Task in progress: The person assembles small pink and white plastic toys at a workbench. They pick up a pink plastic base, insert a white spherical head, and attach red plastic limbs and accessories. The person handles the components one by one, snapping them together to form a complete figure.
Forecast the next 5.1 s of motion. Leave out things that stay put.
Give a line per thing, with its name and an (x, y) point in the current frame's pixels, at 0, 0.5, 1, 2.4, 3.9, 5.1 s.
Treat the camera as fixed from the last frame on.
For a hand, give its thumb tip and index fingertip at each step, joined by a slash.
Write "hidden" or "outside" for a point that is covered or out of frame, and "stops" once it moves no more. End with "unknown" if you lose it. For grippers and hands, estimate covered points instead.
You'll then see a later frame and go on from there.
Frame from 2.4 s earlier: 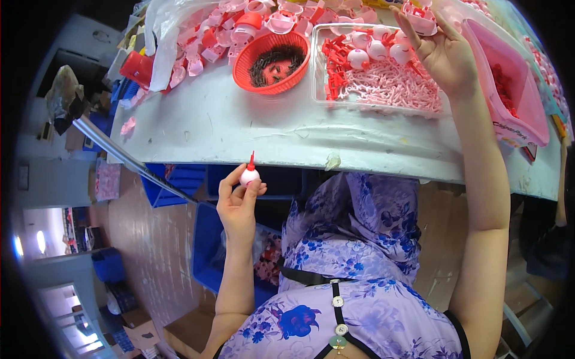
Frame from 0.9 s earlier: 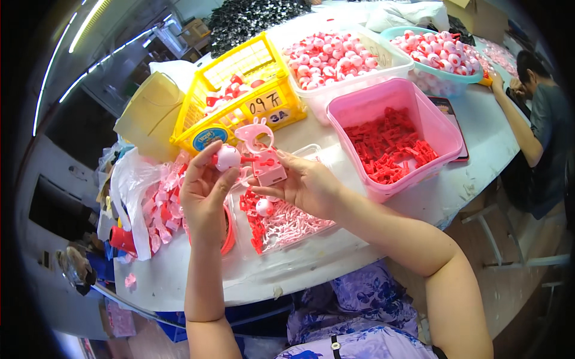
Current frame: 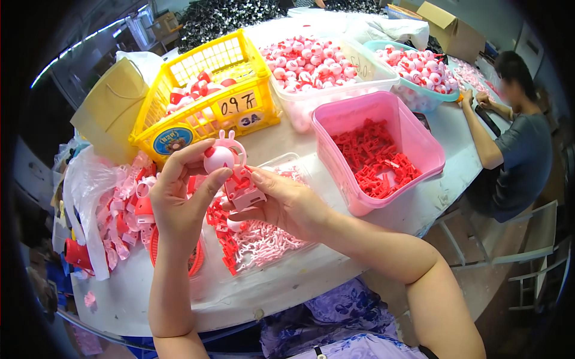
white spherical toy head with red stem: (218, 160) (226, 162) (224, 159) (235, 164) (243, 158) (233, 150)
pink toy base shell with ears: (241, 184) (246, 188) (244, 188) (250, 194) (244, 193) (246, 177)
left hand: (225, 174)/(209, 142) (234, 173)/(219, 142) (231, 167)/(216, 145) (237, 179)/(230, 153) (230, 172)/(230, 152) (235, 183)/(234, 172)

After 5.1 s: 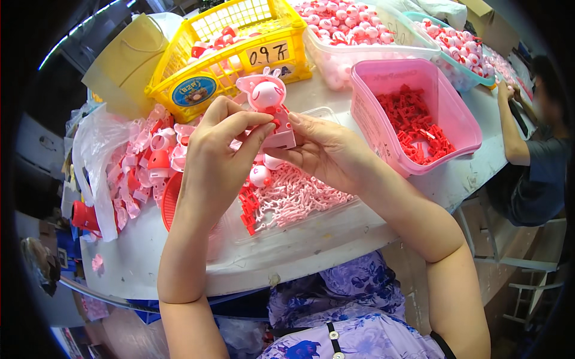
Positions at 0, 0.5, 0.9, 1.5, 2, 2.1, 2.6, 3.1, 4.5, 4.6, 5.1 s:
white spherical toy head with red stem: (266, 95) (268, 88) (285, 70) (283, 73) (280, 77) (279, 79) (267, 88) (263, 94) (294, 61) (294, 61) (286, 70)
pink toy base shell with ears: (278, 126) (280, 119) (289, 102) (286, 104) (283, 108) (283, 111) (276, 120) (273, 128) (296, 93) (296, 92) (289, 102)
small pink toy arm: hidden hidden hidden hidden (274, 161) (255, 130) (251, 107) (251, 112) (270, 81) (269, 80) (262, 91)
left hand: (266, 131)/(266, 119) (268, 125)/(267, 110) (246, 128)/(244, 120) (280, 205)/(277, 198) (269, 167)/(266, 161) (251, 136)/(250, 133) (240, 110)/(245, 109) (243, 112)/(241, 115) (292, 159)/(290, 153) (307, 194)/(306, 181) (308, 199)/(308, 191)
right hand: (296, 108)/(270, 119) (303, 103)/(276, 112) (317, 86)/(289, 95) (313, 88)/(286, 92) (310, 93)/(281, 100) (308, 95)/(280, 103) (301, 102)/(273, 109) (299, 108)/(268, 115) (327, 80)/(300, 86) (327, 78)/(299, 83) (320, 84)/(289, 94)

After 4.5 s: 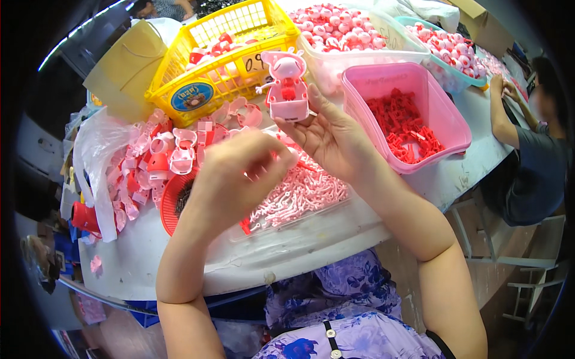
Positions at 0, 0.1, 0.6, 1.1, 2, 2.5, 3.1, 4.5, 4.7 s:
white spherical toy head with red stem: (287, 68) (287, 68) (279, 76) (260, 96) hidden hidden (261, 95) (273, 95) (272, 96)
pink toy base shell with ears: (288, 98) (288, 97) (282, 106) (274, 128) (254, 169) (252, 174) (267, 130) stops
small pink toy arm: (264, 87) (263, 87) (257, 97) hidden hidden hidden (240, 119) (251, 115) (250, 117)
small pink toy arm: hidden hidden hidden (264, 128) (258, 133) (261, 142) (287, 107) (295, 111) (296, 112)
left hand: (284, 161)/(282, 155) (299, 194)/(299, 182) (301, 199)/(301, 191) (258, 133)/(262, 119) (250, 141)/(257, 124) (251, 146)/(261, 131) (219, 111)/(220, 100) (187, 212)/(188, 206) (193, 218)/(194, 211)
right hand: (318, 85)/(292, 91) (318, 83)/(291, 89) (311, 90)/(282, 99) (292, 108)/(264, 123) (269, 142)/(248, 161) (268, 147)/(248, 166) (293, 110)/(265, 120) (291, 117)/(271, 118) (293, 116)/(271, 117)

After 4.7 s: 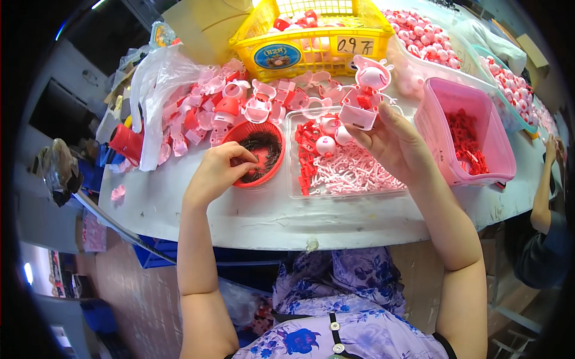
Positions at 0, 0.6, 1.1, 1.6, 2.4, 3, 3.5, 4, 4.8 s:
white spherical toy head with red stem: (372, 77) (370, 79) (340, 106) (346, 102) (378, 100) (396, 206) (399, 215) (404, 218) (376, 222)
pink toy base shell with ears: (361, 107) (360, 108) (330, 142) (334, 140) (359, 140) (379, 234) (382, 245) (387, 247) (359, 254)
small pink toy arm: (347, 88) hidden hidden hidden hidden (368, 212) (369, 222) (376, 223) (346, 231)
small pink toy arm: (388, 98) (387, 100) (351, 128) (354, 126) (390, 130) (401, 236) (404, 245) (410, 246) (384, 252)
small dark metal spring: hidden (258, 158) (321, 128) (337, 127) hidden hidden hidden hidden hidden
red and pink toy cover shell: hidden hidden hidden hidden hidden hidden hidden (208, 139) (208, 188)
left hand: (249, 168)/(252, 162) (253, 159)/(253, 156) (312, 135)/(320, 115) (326, 134)/(340, 108) (264, 102)/(244, 105) (242, 74)/(235, 77) (224, 109)/(209, 107) (209, 133)/(204, 135) (217, 196)/(202, 182)
right hand: (386, 100)/(364, 95) (385, 101)/(362, 97) (349, 135)/(327, 130) (354, 132)/(328, 123) (382, 141)/(356, 118) (390, 247)/(377, 208) (392, 259)/(377, 217) (402, 259)/(383, 217) (371, 267)/(352, 225)

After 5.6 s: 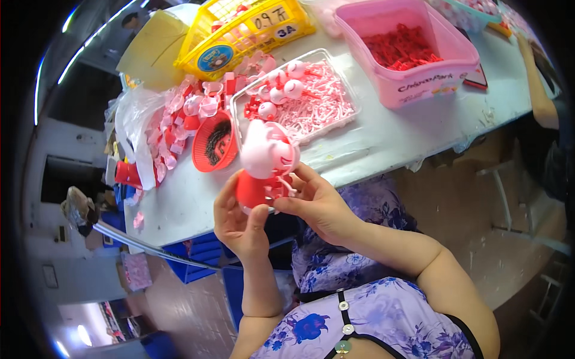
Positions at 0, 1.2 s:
white spherical toy head with red stem: (280, 154) (276, 141)
pink toy base shell with ears: (279, 185) (277, 173)
small pink toy arm: (287, 187) (272, 176)
red and pink toy cover shell: (252, 180) (255, 164)
left hand: (264, 207)/(230, 175) (249, 192)/(233, 163)
right hand: (278, 201)/(273, 164) (267, 192)/(272, 153)

